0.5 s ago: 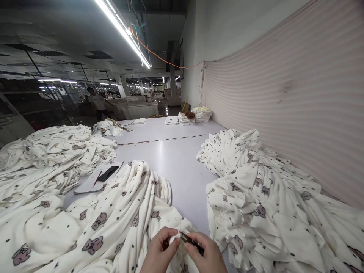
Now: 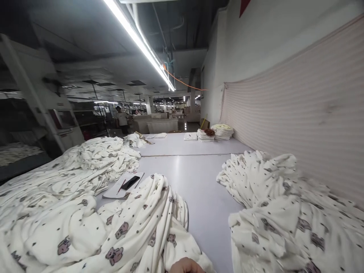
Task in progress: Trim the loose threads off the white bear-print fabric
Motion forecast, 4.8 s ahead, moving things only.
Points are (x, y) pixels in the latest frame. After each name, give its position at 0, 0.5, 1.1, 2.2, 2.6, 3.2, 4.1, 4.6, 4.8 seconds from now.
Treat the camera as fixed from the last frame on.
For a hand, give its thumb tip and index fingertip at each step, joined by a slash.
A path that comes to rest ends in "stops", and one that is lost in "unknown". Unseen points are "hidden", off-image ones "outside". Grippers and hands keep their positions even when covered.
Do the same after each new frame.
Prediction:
black thread snips: outside outside outside outside outside outside outside (209, 258) (218, 249)
white bear-print fabric: (189, 266) (192, 271) outside (183, 268) (181, 265) (181, 266) outside (179, 266) (181, 259)

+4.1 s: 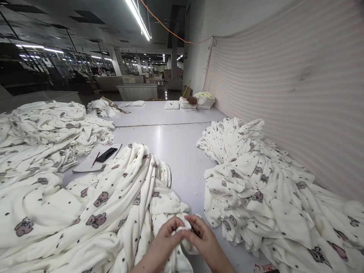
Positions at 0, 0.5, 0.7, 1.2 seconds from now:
black thread snips: (195, 230) (189, 204) (197, 198) (175, 208)
white bear-print fabric: (168, 220) (164, 215) (166, 211) (134, 219)
left hand: (184, 231)/(182, 235) (165, 229)/(163, 235) (167, 227)/(166, 220) (119, 224)/(116, 229)
right hand: (189, 226)/(188, 217) (185, 203)/(185, 205) (188, 198)/(189, 206) (169, 199)/(170, 214)

